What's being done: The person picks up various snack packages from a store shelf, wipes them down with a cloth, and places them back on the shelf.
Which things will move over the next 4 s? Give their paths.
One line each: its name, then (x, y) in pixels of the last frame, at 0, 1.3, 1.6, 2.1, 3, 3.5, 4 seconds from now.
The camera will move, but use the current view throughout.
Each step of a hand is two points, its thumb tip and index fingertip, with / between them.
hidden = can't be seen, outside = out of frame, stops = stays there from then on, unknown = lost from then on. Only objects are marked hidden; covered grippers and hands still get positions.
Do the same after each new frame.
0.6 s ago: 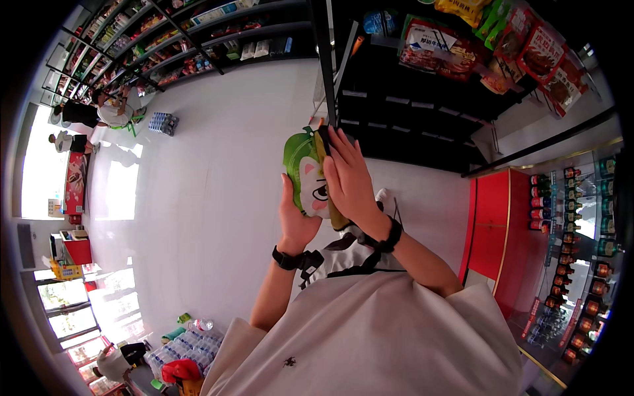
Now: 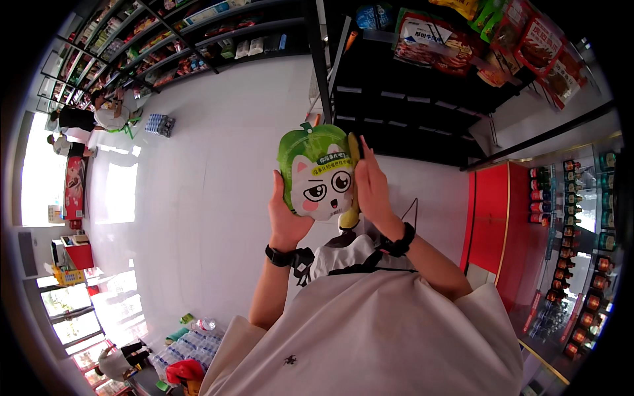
green cat snack pouch: (317, 173) (352, 116) (342, 101) (350, 91) (363, 81) (366, 97) (368, 99)
yellow and gray cloth: (353, 183) (378, 87) (384, 88) (410, 80) (387, 90) (394, 99) (391, 95)
left hand: (292, 173)/(305, 161) (320, 111)/(339, 107) (304, 105)/(327, 91) (312, 96)/(331, 80) (343, 91)/(362, 81) (340, 98)/(354, 88) (347, 103)/(353, 95)
right hand: (359, 160)/(353, 147) (386, 95)/(376, 79) (399, 117)/(381, 100) (421, 86)/(403, 78) (385, 120)/(368, 103) (393, 102)/(382, 86) (394, 94)/(381, 89)

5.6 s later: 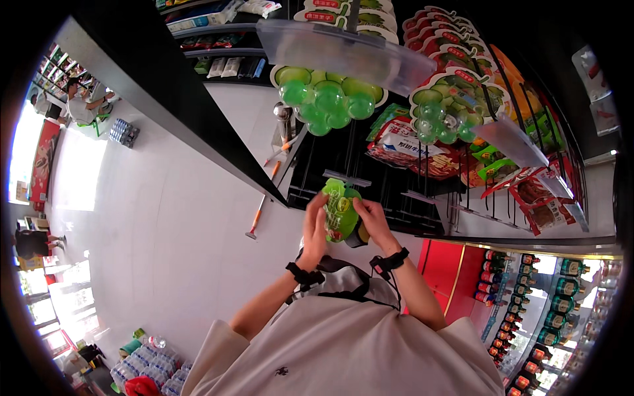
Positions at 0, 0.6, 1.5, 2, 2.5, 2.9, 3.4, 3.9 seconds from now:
green cat snack pouch: (340, 210) (336, 189) (340, 185) (341, 184) (355, 149) (352, 141) (347, 132) (347, 132)
yellow and gray cloth: (359, 234) hidden hidden hidden (368, 178) (367, 241) (327, 265) (271, 315)
left hand: (330, 209)/(323, 191) (329, 171)/(324, 167) (336, 168)/(333, 166) (334, 165)/(328, 163) (346, 128)/(341, 119) (348, 148)/(333, 131) (324, 267)/(323, 254) (259, 304)/(255, 301)
right hand: (355, 198)/(356, 211) (358, 172)/(361, 180) (361, 170)/(364, 178) (362, 165)/(365, 173) (377, 156)/(383, 147) (374, 202)/(375, 196) (323, 237)/(319, 234) (267, 301)/(266, 295)

